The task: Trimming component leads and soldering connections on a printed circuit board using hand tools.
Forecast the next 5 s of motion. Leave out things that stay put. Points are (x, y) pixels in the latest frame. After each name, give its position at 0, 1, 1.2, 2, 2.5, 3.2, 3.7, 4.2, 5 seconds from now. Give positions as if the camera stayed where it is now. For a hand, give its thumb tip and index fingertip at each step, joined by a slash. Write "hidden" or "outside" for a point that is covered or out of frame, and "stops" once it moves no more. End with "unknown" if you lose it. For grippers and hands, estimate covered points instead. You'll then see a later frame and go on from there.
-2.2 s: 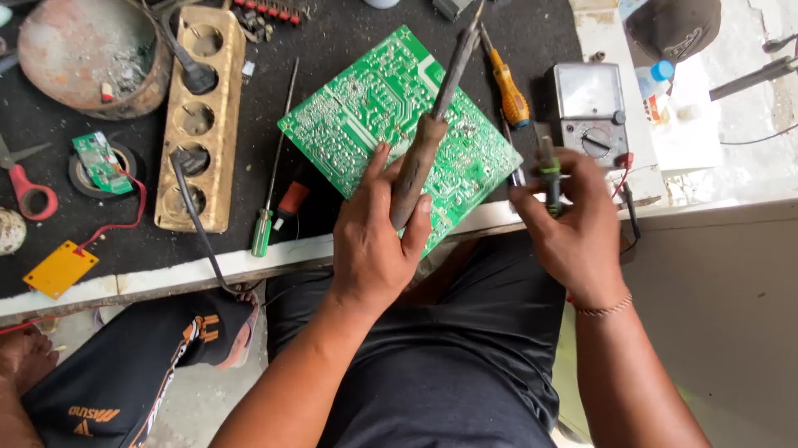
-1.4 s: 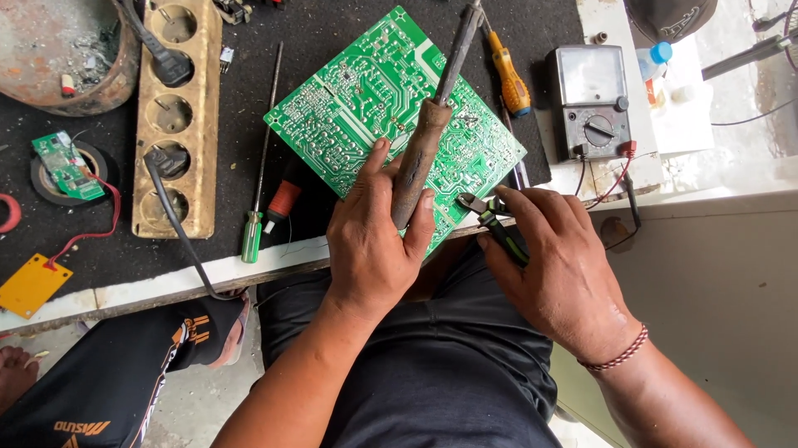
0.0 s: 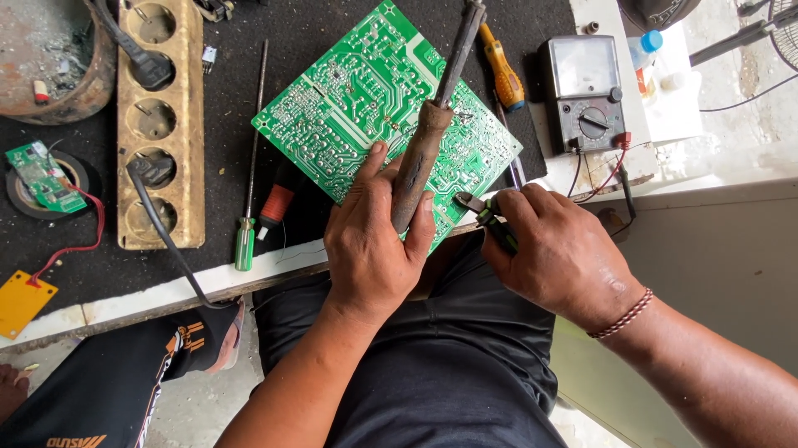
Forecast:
green and black wire cutters: (491, 219) (490, 217) (487, 216) (481, 217) (523, 211) (493, 196) (488, 192) (485, 194) (504, 198)
right hand: (487, 235)/(505, 216) (476, 238)/(488, 182) (480, 238)/(486, 177) (481, 235)/(471, 180) (528, 223)/(505, 174) (484, 218)/(469, 159) (488, 214)/(459, 162) (482, 217)/(457, 164) (484, 221)/(474, 167)

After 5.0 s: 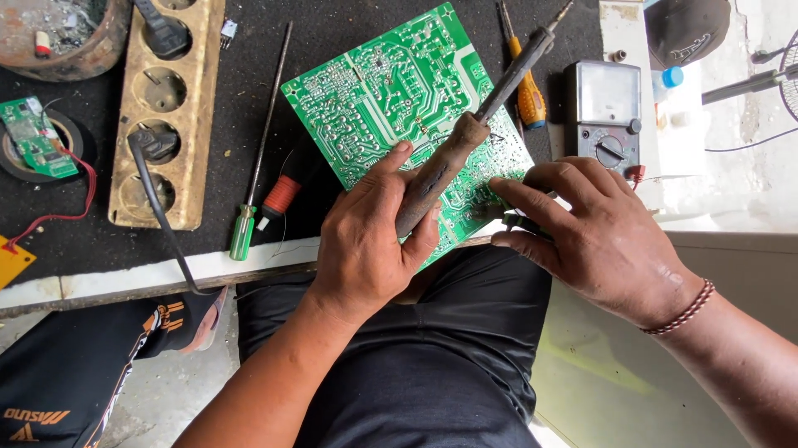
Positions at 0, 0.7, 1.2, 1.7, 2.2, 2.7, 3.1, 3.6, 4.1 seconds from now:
green and black wire cutters: (520, 219) (504, 216) (494, 221) (508, 230) (510, 222) (504, 220) (498, 219) (515, 222) (514, 235)
right hand: (496, 240)/(494, 184) (496, 234)/(483, 185) (478, 237)/(475, 188) (491, 249)/(495, 195) (493, 240)/(495, 187) (490, 237)/(479, 187) (503, 238)/(473, 200) (512, 243)/(484, 210) (490, 247)/(505, 197)

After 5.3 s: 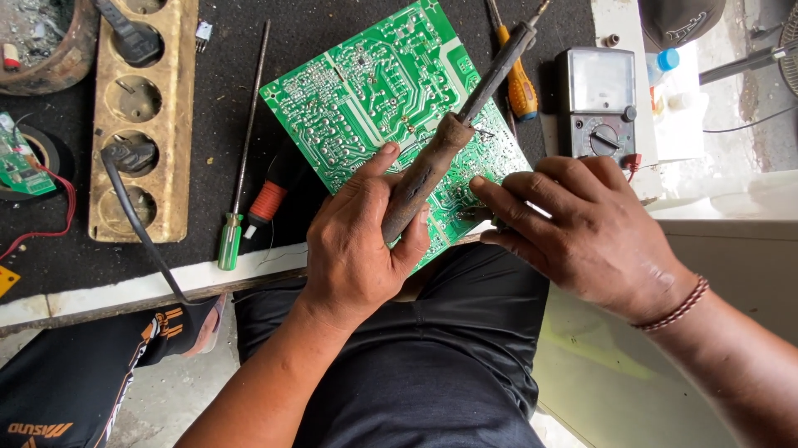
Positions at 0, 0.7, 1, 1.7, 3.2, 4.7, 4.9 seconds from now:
green and black wire cutters: (499, 221) (494, 220) (494, 225) (555, 212) (527, 210) stops
right hand: (483, 234)/(474, 182) (493, 231)/(465, 191) (476, 240)/(467, 197) (528, 223)/(551, 170) (514, 230)/(536, 167) (517, 220)/(537, 166) (522, 218)/(535, 163)

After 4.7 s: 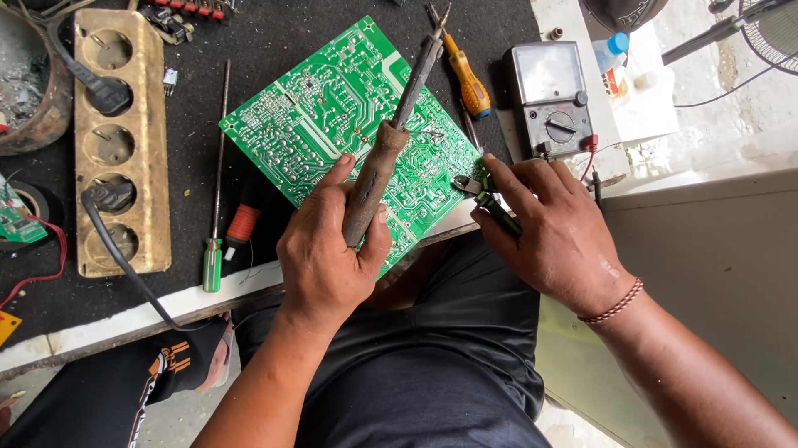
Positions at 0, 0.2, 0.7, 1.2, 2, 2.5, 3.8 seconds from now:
wooden-handled soldering iron: (391, 137) (391, 137) (391, 137) (385, 132) (372, 117) (368, 116) (406, 139)
green and black wire cutters: (487, 200) (487, 198) (517, 178) (531, 156) (505, 155) (498, 157) (491, 169)
left hand: (380, 211)/(357, 195) (379, 209)/(356, 198) (379, 210)/(354, 195) (377, 207)/(353, 194) (374, 193)/(363, 172) (374, 192)/(360, 168) (386, 216)/(348, 165)
right hand: (476, 211)/(485, 158) (481, 209)/(484, 155) (501, 192)/(499, 152) (520, 181)/(535, 132) (489, 172)/(515, 139) (487, 203)/(511, 181) (391, 189)/(364, 165)

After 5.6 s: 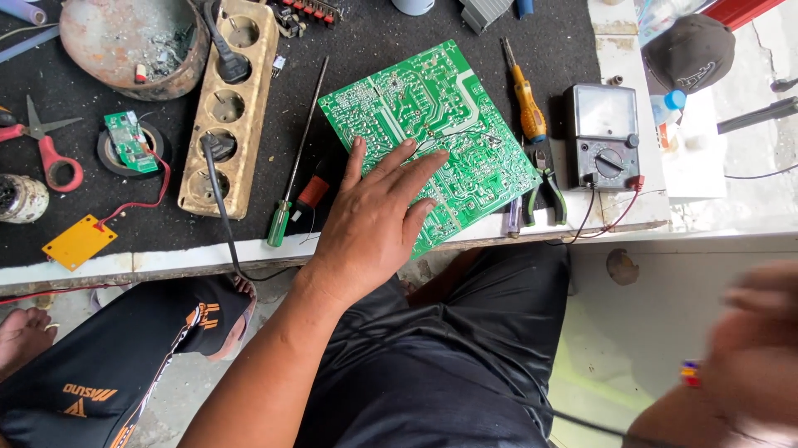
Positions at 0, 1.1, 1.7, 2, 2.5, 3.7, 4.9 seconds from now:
wooden-handled soldering iron: hidden (731, 285) (531, 268) (526, 275) (532, 267) (527, 269) (525, 269)
left hand: (431, 204)/(444, 156) (462, 240)/(452, 169) stops
right hand: (733, 304)/(731, 298) (728, 353)/(760, 295) (552, 307)/(554, 267) (547, 314)/(549, 274) (554, 306)/(558, 267) (540, 309)/(551, 270) (538, 310)/(546, 273)

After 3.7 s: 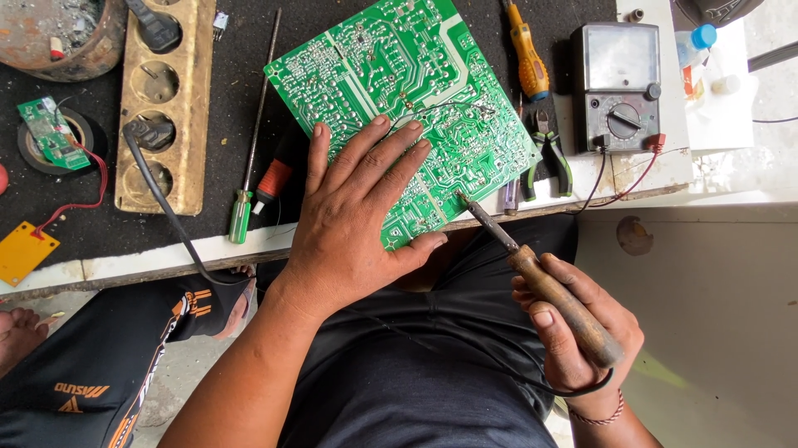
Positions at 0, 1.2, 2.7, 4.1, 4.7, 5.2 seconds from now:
right hand: (538, 306)/(551, 259) (535, 309)/(545, 264) (529, 310)/(546, 275) (522, 313)/(539, 280) stops

